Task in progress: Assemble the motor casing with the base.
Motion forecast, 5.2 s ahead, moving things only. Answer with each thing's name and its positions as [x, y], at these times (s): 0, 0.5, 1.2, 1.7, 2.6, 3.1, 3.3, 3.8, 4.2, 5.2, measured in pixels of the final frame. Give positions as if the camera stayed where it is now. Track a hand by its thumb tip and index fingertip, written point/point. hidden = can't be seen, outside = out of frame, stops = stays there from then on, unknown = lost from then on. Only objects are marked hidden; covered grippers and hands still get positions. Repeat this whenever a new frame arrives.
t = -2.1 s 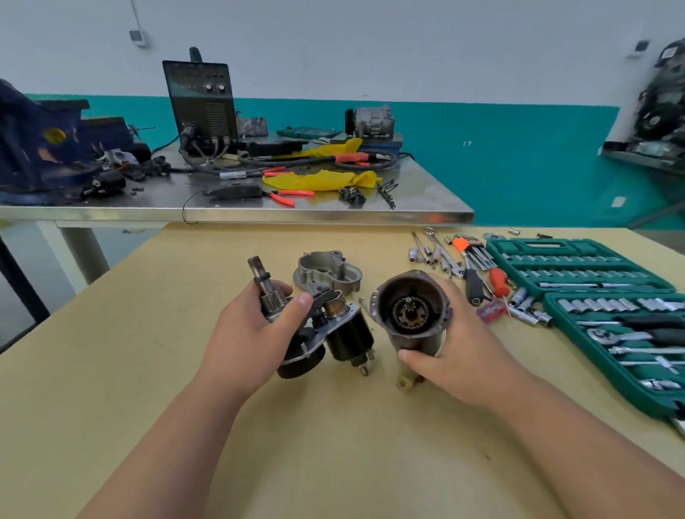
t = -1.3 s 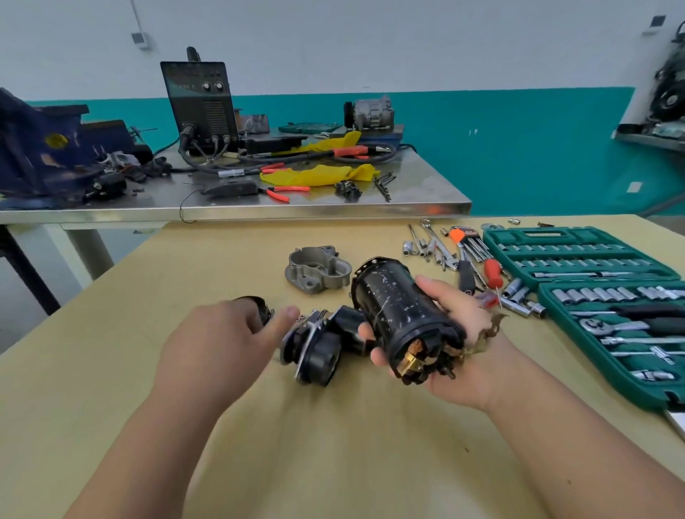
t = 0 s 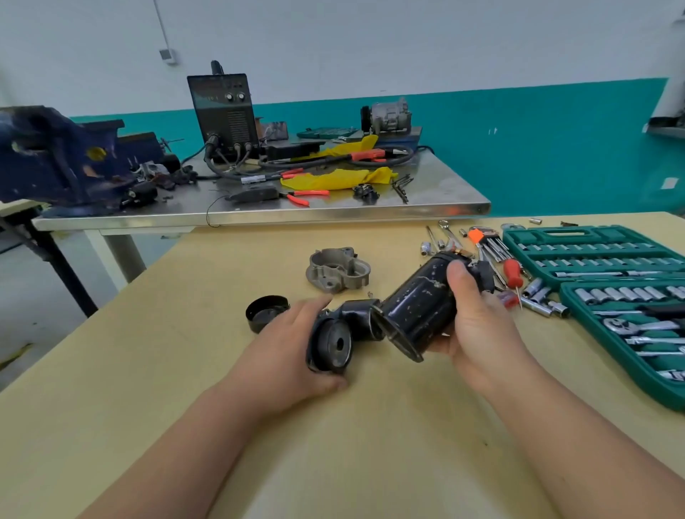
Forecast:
black cylindrical motor casing: [426, 305] [407, 313] [474, 318] [495, 324] [431, 311] [462, 247] [413, 260] [397, 282] [406, 287] [418, 295]
starter base with solenoid and pinion shaft: [337, 337] [343, 345] [367, 370] [360, 337] [349, 332] [371, 330] [357, 336] [351, 345] [354, 351] [354, 354]
left hand: [352, 389]/[336, 293] [388, 374]/[354, 315] [409, 331]/[373, 334] [354, 287]/[336, 277] [330, 288]/[309, 275] [359, 311]/[335, 279] [349, 306]/[334, 273] [352, 303]/[348, 276] [350, 297]/[357, 273] [349, 310]/[355, 280]
right hand: [446, 268]/[424, 277] [422, 282]/[409, 285] [500, 261]/[450, 270] [496, 279]/[465, 265] [434, 291]/[419, 287] [465, 206]/[446, 214] [396, 213]/[401, 214] [375, 255]/[381, 227] [388, 286]/[381, 229] [406, 297]/[389, 242]

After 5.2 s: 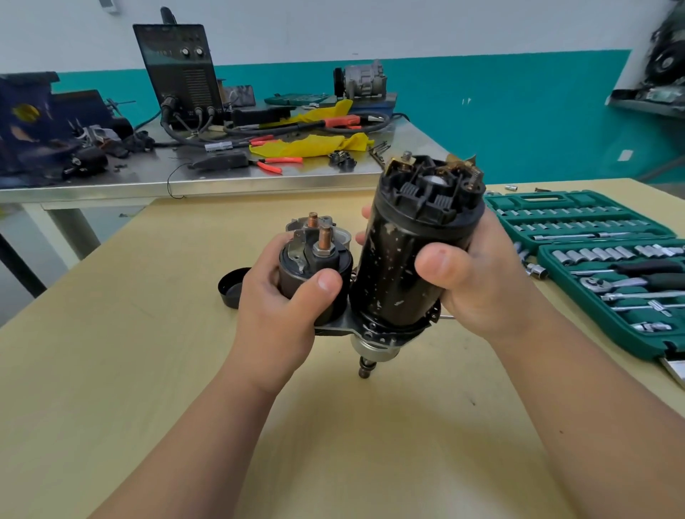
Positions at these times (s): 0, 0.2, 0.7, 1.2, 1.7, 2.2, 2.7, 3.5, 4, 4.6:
black cylindrical motor casing: [412, 251] [416, 247] [464, 228] [474, 242] [481, 239] [465, 233] [479, 216] [431, 228] [415, 237] [404, 246]
starter base with solenoid and pinion shaft: [342, 319] [345, 316] [354, 303] [355, 300] [361, 302] [358, 305] [357, 306] [360, 317] [356, 312] [350, 316]
left hand: [335, 273]/[339, 242] [338, 275]/[343, 244] [335, 273]/[341, 243] [327, 275]/[338, 246] [336, 277]/[344, 248] [335, 277]/[342, 248] [340, 272]/[339, 248] [348, 266]/[349, 248] [348, 255]/[343, 244] [335, 255]/[342, 247]
right hand: [404, 250]/[376, 198] [419, 235]/[385, 193] [505, 169]/[457, 184] [499, 209]/[450, 201] [496, 220]/[451, 212] [521, 174]/[448, 191] [517, 161]/[459, 170] [464, 154]/[396, 159] [387, 240]/[395, 187] [380, 241]/[376, 191]

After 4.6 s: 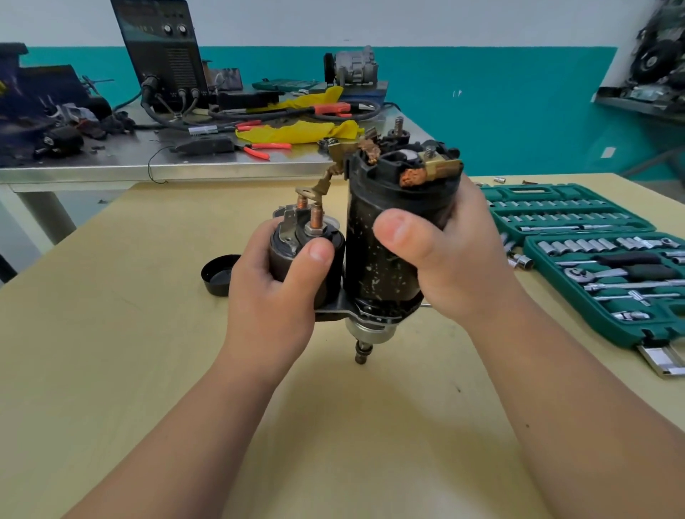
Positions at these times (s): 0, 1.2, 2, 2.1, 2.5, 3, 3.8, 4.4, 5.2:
black cylindrical motor casing: [394, 230] [392, 232] [388, 231] [391, 227] [367, 223] [285, 228] [330, 263] [348, 285] [355, 296]
starter base with solenoid and pinion shaft: [337, 302] [334, 302] [334, 300] [337, 297] [322, 301] [309, 304] [333, 332] [331, 358] [340, 373]
left hand: [322, 238]/[330, 232] [315, 234]/[325, 241] [313, 235]/[328, 238] [316, 233]/[329, 232] [299, 228]/[261, 171] [224, 212]/[231, 200] [351, 305]/[289, 212] [357, 344]/[327, 238] [363, 361]/[332, 250]
right hand: [370, 223]/[366, 173] [358, 233]/[354, 181] [351, 232]/[353, 175] [367, 222]/[368, 169] [341, 205]/[348, 161] [228, 209]/[261, 170] [290, 215]/[312, 255] [324, 233]/[327, 275] [331, 257]/[348, 271]

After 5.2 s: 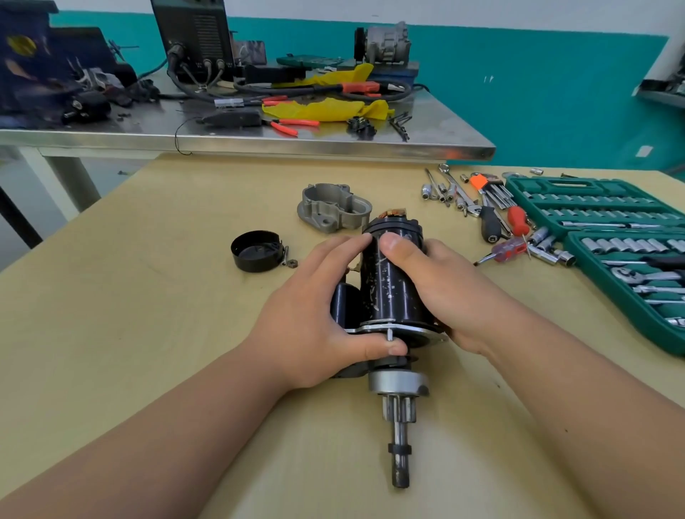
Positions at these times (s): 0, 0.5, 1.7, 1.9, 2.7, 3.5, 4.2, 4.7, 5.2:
black cylindrical motor casing: [394, 280] [397, 284] [387, 278] [360, 273] [298, 248] [303, 250] [319, 256] [324, 256] [339, 265]
starter base with solenoid and pinion shaft: [379, 358] [380, 366] [346, 364] [304, 357] [285, 343] [285, 345] [308, 336] [306, 335] [327, 350]
left hand: [407, 348]/[373, 230] [406, 365]/[381, 232] [352, 319]/[340, 260] [308, 315]/[312, 266] [285, 331]/[278, 275] [276, 326]/[263, 266] [293, 322]/[272, 250] [299, 325]/[271, 240] [324, 333]/[293, 252]
right hand: [376, 237]/[385, 254] [388, 246]/[396, 253] [373, 271]/[365, 252] [331, 268]/[357, 247] [257, 229]/[295, 219] [268, 244]/[321, 211] [319, 239]/[328, 219] [322, 234]/[335, 241] [338, 227]/[337, 234]

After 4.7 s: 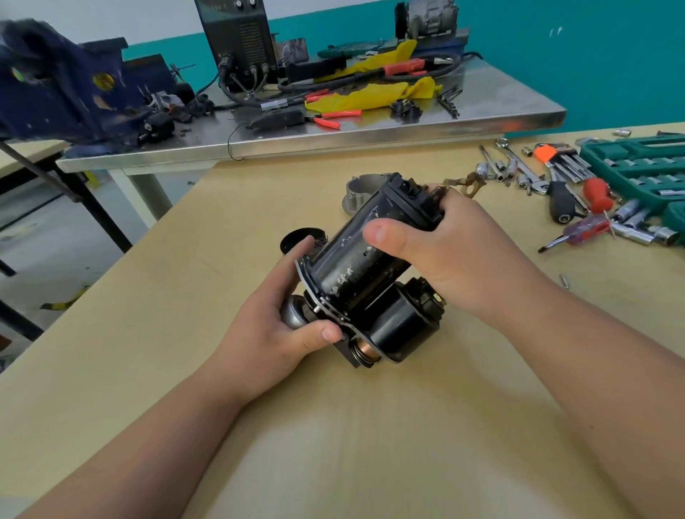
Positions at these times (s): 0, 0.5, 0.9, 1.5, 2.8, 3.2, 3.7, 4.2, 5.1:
black cylindrical motor casing: [366, 250] [383, 260] [423, 275] [443, 293] [410, 294] [422, 291] [403, 256] [407, 280] [402, 275]
starter base with solenoid and pinion shaft: [353, 332] [375, 347] [397, 357] [396, 393] [428, 377] [468, 313] [433, 229] [433, 229] [425, 220]
left hand: [343, 322]/[315, 237] [369, 331]/[337, 247] [411, 309]/[380, 277] [420, 331]/[374, 333] [400, 339]/[379, 346] [430, 234]/[416, 260] [379, 191]/[386, 257] [384, 202]/[375, 246] [379, 197]/[370, 241]
right hand: [362, 228]/[378, 235] [379, 220]/[379, 227] [426, 231]/[418, 277] [380, 366]/[403, 321] [427, 324]/[424, 328] [456, 256]/[448, 264] [434, 204]/[432, 209] [446, 197]/[445, 220] [453, 198]/[453, 211]

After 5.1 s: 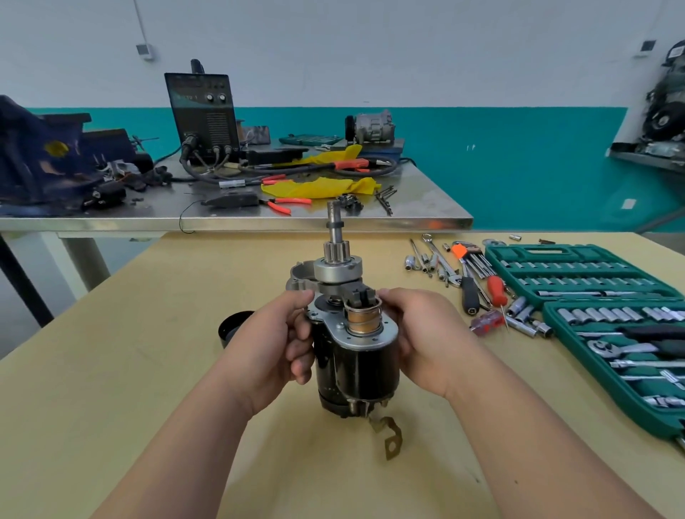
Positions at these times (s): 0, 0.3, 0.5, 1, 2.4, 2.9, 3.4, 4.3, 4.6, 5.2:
black cylindrical motor casing: [330, 369] [328, 377] [328, 380] [360, 372] [374, 359] [393, 362] [382, 356] [385, 369] [388, 370] [400, 365]
starter base with solenoid and pinion shaft: [351, 319] [354, 327] [356, 334] [329, 331] [323, 308] [378, 295] [367, 294] [396, 305] [387, 310] [407, 301]
left hand: [313, 295]/[301, 338] [321, 298]/[303, 342] [326, 304]/[320, 353] [322, 315]/[344, 331] [338, 309]/[344, 342] [378, 307]/[372, 350] [359, 296]/[352, 333] [353, 304]/[379, 312] [354, 302]/[388, 304] [369, 286]/[414, 285]
right hand: [377, 298]/[374, 312] [370, 303]/[357, 313] [374, 307]/[362, 325] [376, 281]/[364, 304] [371, 292]/[378, 296] [403, 295]/[387, 282] [393, 290]/[375, 281] [395, 308]/[410, 284] [373, 331]/[375, 245] [375, 313]/[379, 265]

